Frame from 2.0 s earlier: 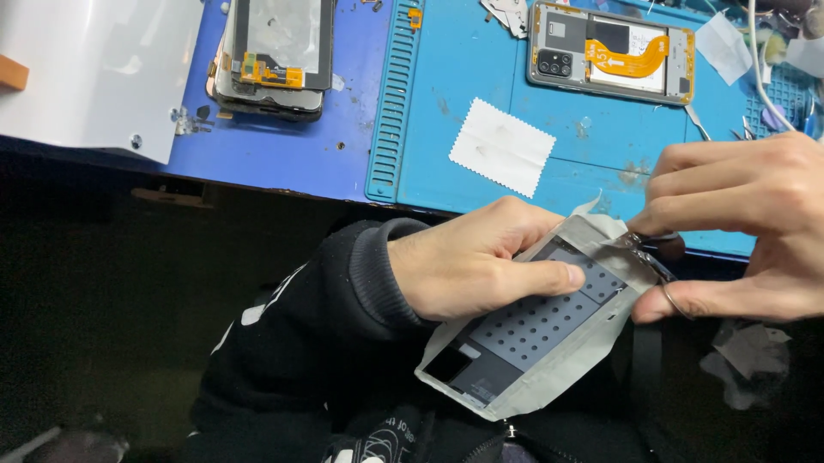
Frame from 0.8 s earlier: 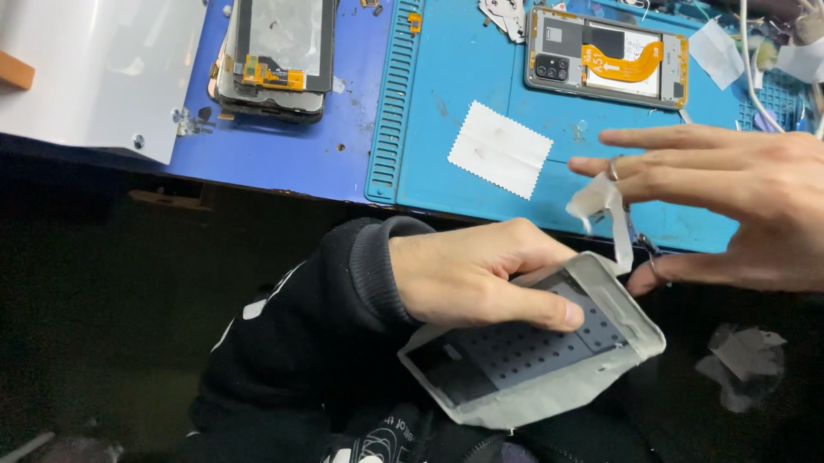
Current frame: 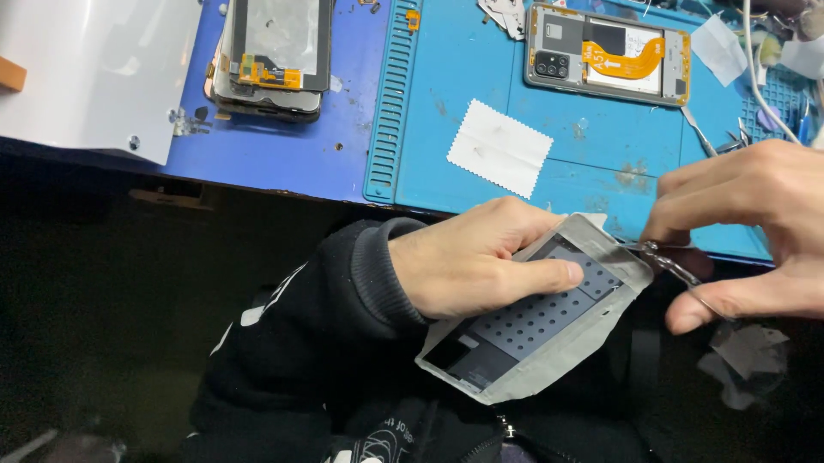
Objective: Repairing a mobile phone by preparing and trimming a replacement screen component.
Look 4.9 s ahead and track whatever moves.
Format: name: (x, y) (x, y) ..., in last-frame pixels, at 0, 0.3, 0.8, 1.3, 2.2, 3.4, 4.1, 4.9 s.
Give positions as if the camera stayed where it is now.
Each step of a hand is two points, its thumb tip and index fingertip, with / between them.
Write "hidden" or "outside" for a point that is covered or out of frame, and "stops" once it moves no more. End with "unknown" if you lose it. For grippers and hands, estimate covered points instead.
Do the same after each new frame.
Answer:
white phone back cover with taped edges: (534, 311) (536, 318) (533, 328) (530, 327) (535, 350) (528, 337) (523, 335) (544, 182)
small folding metal scissors: (659, 256) (640, 256) (630, 257) (634, 252) (631, 247) (622, 256) (651, 220) (727, 228)
strip of white masking tape: (595, 220) (563, 209) (591, 217) (589, 201) (583, 186) (583, 219) (584, 197) (678, 192)
left hand: (579, 278)/(581, 281) (582, 284)/(562, 292) (582, 292)/(582, 297) (583, 288)/(584, 294) (586, 327)/(595, 335) (583, 302)/(586, 309) (580, 303)/(568, 310) (527, 184)/(441, 30)
right hand: (687, 327)/(664, 264) (667, 319)/(638, 254) (650, 319)/(633, 246) (659, 305)/(630, 255) (656, 280)/(594, 217) (634, 314)/(605, 241) (677, 267)/(629, 220) (704, 267)/(695, 214)

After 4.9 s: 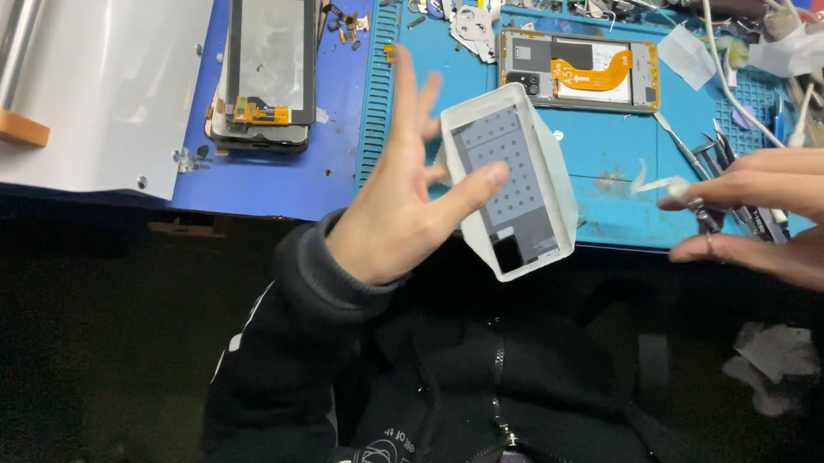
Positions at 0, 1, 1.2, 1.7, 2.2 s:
white phone back cover with taped edges: (507, 180) (494, 166) stops
small folding metal scissors: (703, 213) (630, 174) (682, 139) (633, 160) (657, 188)
strip of white masking tape: (657, 184) (532, 199) (517, 196) hidden hidden
left hand: (492, 183)/(407, 58) (532, 207)/(534, 191) (509, 185)/(508, 169) (539, 190)/(561, 159) (618, 247)/(693, 218)
right hand: (691, 255)/(675, 203) (648, 215)/(679, 143) (685, 176)/(709, 110) (668, 169)/(684, 136) (613, 250)/(592, 224)

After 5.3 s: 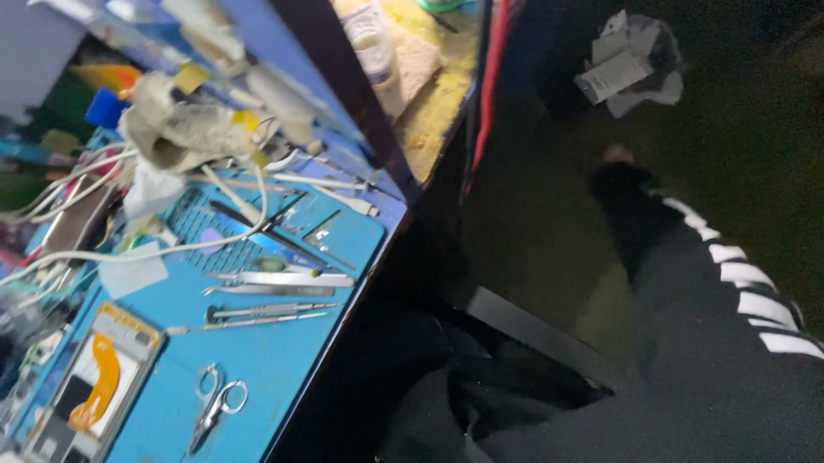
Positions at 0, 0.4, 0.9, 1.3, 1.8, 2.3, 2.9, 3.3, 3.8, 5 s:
white phone back cover with taped edges: (210, 415) (210, 415) (183, 447) (242, 429) (185, 382) (204, 400) (174, 377) (169, 374) (155, 374) (141, 353)
right hand: (695, 186)/(702, 191) (512, 198)/(522, 193) (431, 277)/(437, 262) outside outside outside outside outside outside outside

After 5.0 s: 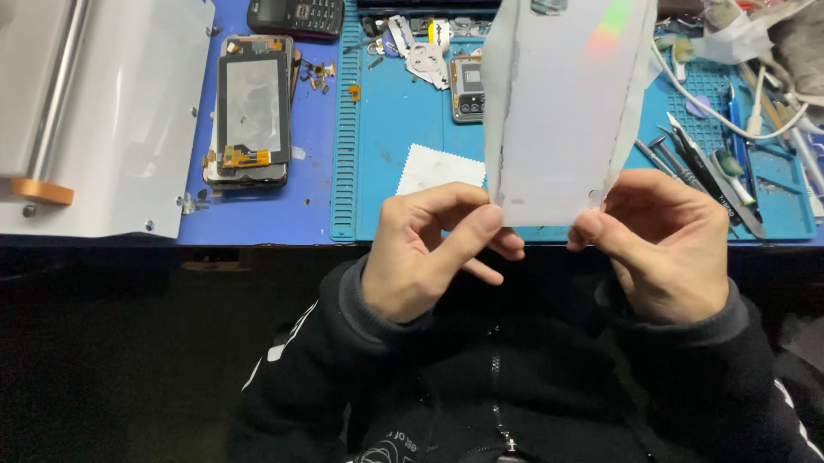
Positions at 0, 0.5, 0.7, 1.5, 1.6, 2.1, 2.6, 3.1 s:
white phone back cover with taped edges: (569, 105) (558, 112) (549, 130) (502, 148) (510, 161) (474, 214) (452, 249) (464, 261)
left hand: (494, 217)/(508, 218) (519, 253)/(527, 246) (520, 269)/(533, 259) (525, 253)/(539, 258) (530, 256)/(539, 256) (405, 178)/(343, 60) (445, 196)/(440, 183) (457, 200)/(455, 188)
right hand: (585, 218)/(590, 195) (582, 241)/(581, 211) (583, 243)/(583, 222) (608, 262)/(569, 213) (577, 259)/(558, 217) (550, 278)/(549, 254) (695, 214)/(674, 221) (703, 175)/(724, 158)

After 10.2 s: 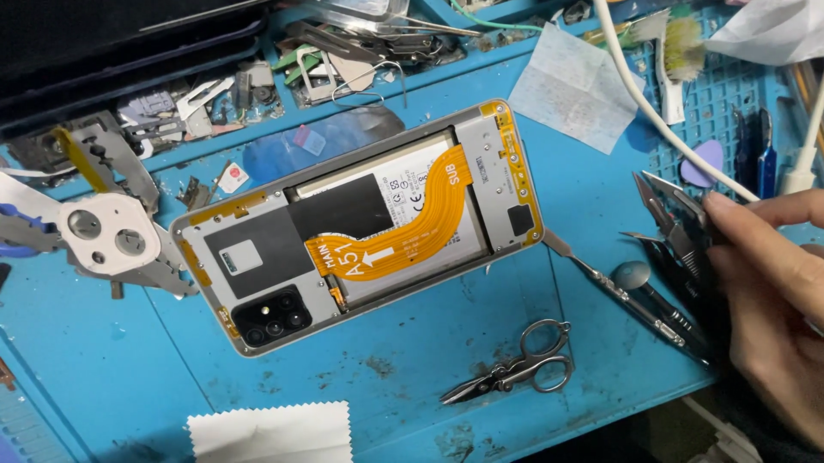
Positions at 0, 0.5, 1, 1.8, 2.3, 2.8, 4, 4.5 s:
long silver tweezers: (702, 219) (672, 183) (673, 257) (673, 257) (673, 257) (673, 257) hidden hidden
pointed metal tweezers: (675, 234) (675, 234) (626, 203) outside (505, 455) outside outside outside
right hand: (728, 252)/(707, 196) (724, 250)/(706, 204) (670, 255)/(664, 226) outside (522, 445)/(540, 414) (511, 455)/(555, 425) outside/(569, 424) outside

